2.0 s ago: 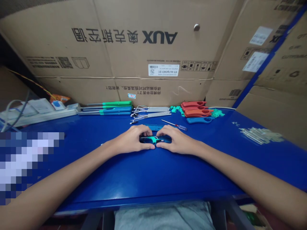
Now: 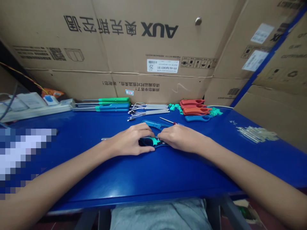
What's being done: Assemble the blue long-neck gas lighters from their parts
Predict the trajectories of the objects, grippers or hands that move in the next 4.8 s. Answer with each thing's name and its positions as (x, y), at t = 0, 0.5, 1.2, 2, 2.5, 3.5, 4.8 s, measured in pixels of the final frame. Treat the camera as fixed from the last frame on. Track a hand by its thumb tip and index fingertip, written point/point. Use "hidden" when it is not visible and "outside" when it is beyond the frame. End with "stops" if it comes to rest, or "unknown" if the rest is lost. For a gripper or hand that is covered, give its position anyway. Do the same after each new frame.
right hand: (163, 138)/(164, 142) (164, 141)/(164, 143) (167, 141)/(166, 145) (159, 143)/(163, 143) (157, 142)/(161, 144) (157, 139)/(160, 142) (162, 143)/(162, 148)

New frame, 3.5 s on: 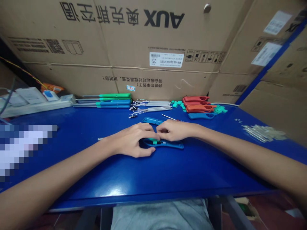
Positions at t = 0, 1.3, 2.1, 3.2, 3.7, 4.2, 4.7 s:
left hand: (153, 150)/(159, 142) (156, 153)/(157, 141) (155, 150)/(161, 141) (159, 148)/(160, 145) (159, 150)/(160, 142) (157, 150)/(157, 135) (146, 136)/(148, 140)
right hand: (159, 137)/(163, 140) (164, 141)/(165, 146) (162, 141)/(164, 144) (164, 144)/(163, 144) (162, 144)/(165, 144) (160, 143)/(169, 145) (164, 145)/(170, 146)

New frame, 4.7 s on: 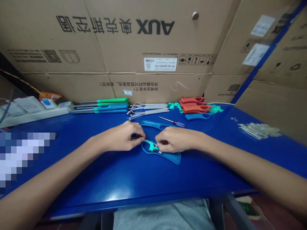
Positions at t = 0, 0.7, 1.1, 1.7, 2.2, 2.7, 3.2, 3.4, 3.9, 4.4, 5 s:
blue lighter body with green trigger and metal neck: (153, 148) (154, 148) (154, 147) (156, 145) (156, 142) (155, 141) (155, 142) (156, 143) (157, 141) stops
left hand: (143, 139)/(145, 143) (144, 138)/(144, 139) (144, 133)/(142, 135) (145, 138)/(146, 136) (147, 147)/(148, 140) (152, 146)/(151, 141) (146, 141)/(147, 141) (145, 144)/(148, 143) (145, 145)/(147, 140) (140, 140)/(143, 141) (143, 139)/(145, 140)
right hand: (162, 147)/(167, 148) (160, 146)/(165, 148) (159, 144)/(163, 147) (151, 134)/(151, 134) (153, 153)/(152, 140) (154, 152)/(154, 141) (161, 143)/(156, 141) (162, 143)/(157, 142) (157, 150)/(154, 141) (158, 150)/(156, 140) (158, 150)/(157, 140)

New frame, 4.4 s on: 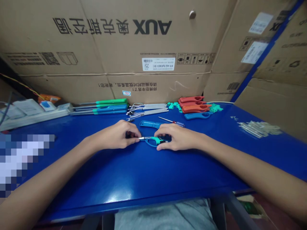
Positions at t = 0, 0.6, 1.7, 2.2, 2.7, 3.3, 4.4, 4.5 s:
blue lighter body with green trigger and metal neck: (157, 141) (157, 141) (154, 138) (154, 139) (154, 142) (150, 143) stops
clear plastic gas tank: hidden hidden hidden hidden hidden hidden (229, 124) (213, 121)
left hand: (139, 140)/(142, 141) (141, 140)/(144, 140) (147, 136)/(145, 141) (146, 137)/(145, 141) (145, 140)/(143, 143) (147, 148)/(147, 141) (148, 147)/(150, 140) (148, 147)/(150, 139)
right hand: (157, 150)/(155, 140) (157, 150)/(156, 141) (156, 145)/(153, 135) (160, 138)/(154, 137) (161, 147)/(155, 142) (189, 111)/(183, 110) (226, 118)/(224, 122) (212, 115)/(208, 118)

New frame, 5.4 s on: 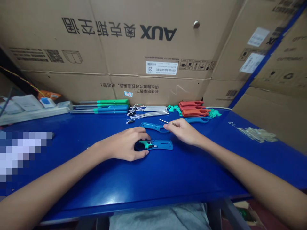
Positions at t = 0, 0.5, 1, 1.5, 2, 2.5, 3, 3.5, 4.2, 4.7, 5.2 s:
clear plastic gas tank: (172, 127) (172, 130) (171, 129) (171, 129) (167, 130) (164, 138) (163, 140) stops
left hand: (148, 151)/(151, 142) (148, 151)/(151, 142) (148, 151)/(151, 142) (148, 151)/(151, 142) (148, 152)/(151, 143) (150, 143)/(152, 143) stops
right hand: (162, 125)/(177, 130) (162, 131)/(174, 136) (169, 124)/(176, 133) (169, 124)/(176, 134) (165, 128)/(161, 132) (163, 141)/(158, 139) (161, 143)/(155, 141) stops

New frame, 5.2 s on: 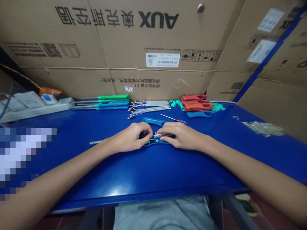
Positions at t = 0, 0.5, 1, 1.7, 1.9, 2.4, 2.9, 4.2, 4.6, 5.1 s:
left hand: (151, 136)/(152, 139) (151, 136)/(151, 139) (151, 136)/(151, 138) (151, 134)/(151, 137) (152, 134)/(151, 137) (152, 134)/(152, 136) (152, 134)/(152, 136) (153, 140)/(153, 137) (153, 143)/(150, 137) (151, 141)/(150, 134)

